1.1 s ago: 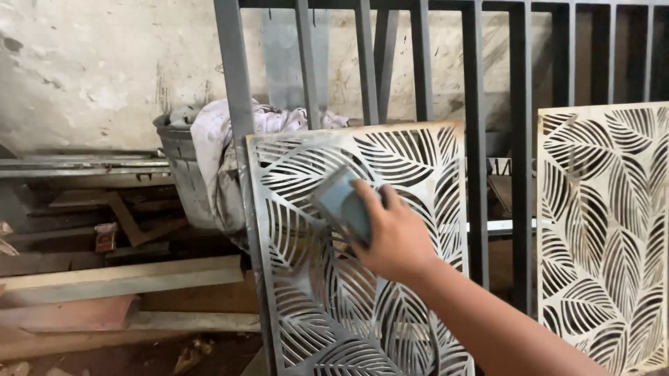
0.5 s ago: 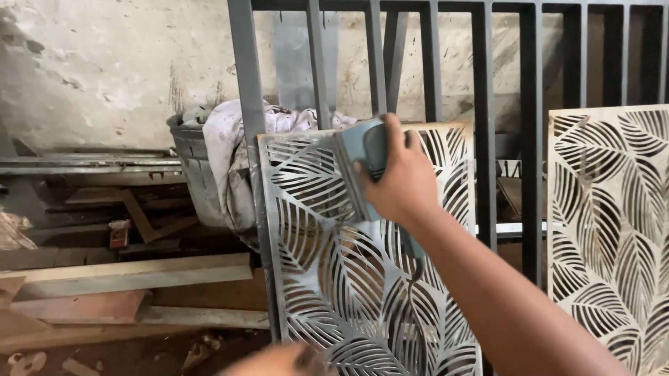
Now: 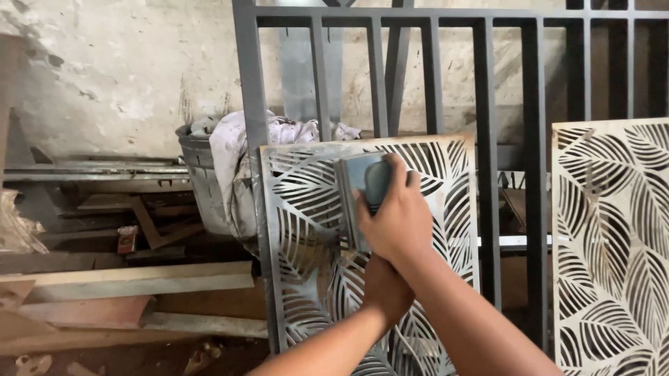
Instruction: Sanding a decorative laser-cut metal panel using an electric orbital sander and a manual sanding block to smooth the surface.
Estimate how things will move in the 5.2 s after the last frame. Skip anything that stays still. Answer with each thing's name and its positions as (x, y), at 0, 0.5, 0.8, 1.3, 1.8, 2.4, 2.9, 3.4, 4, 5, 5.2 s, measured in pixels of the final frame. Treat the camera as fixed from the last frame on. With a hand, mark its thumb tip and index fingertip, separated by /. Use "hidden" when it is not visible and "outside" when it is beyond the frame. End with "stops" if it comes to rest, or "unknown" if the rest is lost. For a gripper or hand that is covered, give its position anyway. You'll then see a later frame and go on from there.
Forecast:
blue-gray electric orbital sander: (368, 204) (361, 193) (309, 216) (366, 211) (323, 216) (362, 208) (355, 181) (314, 187) (358, 181) (388, 180) (382, 178)
left hand: (422, 269)/(404, 253) (399, 242)/(388, 235) (349, 266)/(347, 263) (396, 264)/(394, 261) (356, 270)/(356, 262) (389, 264)/(384, 267) (365, 241)/(362, 241) (297, 240)/(285, 232) (349, 209)/(338, 206) (367, 197)/(365, 186) (363, 196)/(359, 182)
right hand: (354, 197)/(388, 153) (341, 171)/(363, 144) (286, 193)/(295, 177) (360, 177)/(369, 170) (312, 182)/(322, 172) (360, 170)/(367, 165) (370, 136)/(378, 135) (338, 152)/(356, 158) (382, 152)/(387, 156) (388, 197)/(425, 156) (383, 190)/(422, 151)

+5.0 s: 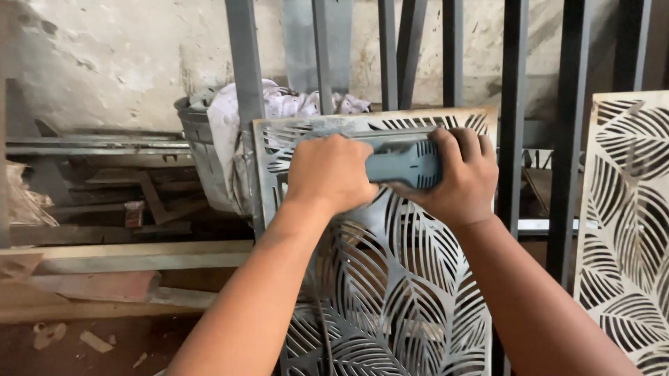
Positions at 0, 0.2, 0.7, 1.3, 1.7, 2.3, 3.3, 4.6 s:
blue-gray electric orbital sander: (389, 163) (382, 161) (302, 188) (381, 200) (375, 170) (291, 188) (396, 191) (352, 204)
left hand: (364, 182)/(363, 169) (360, 180)/(357, 164) (278, 208)/(277, 193) (369, 225)/(351, 212) (355, 191)/(346, 175) (265, 215)/(262, 194) (376, 215)/(362, 203) (322, 221)/(316, 218)
right hand: (388, 182)/(432, 136) (382, 174)/(428, 130) (299, 205)/(337, 160) (383, 223)/(423, 178) (378, 186)/(420, 143) (292, 214)/(324, 164) (399, 212)/(435, 170) (359, 225)/(393, 184)

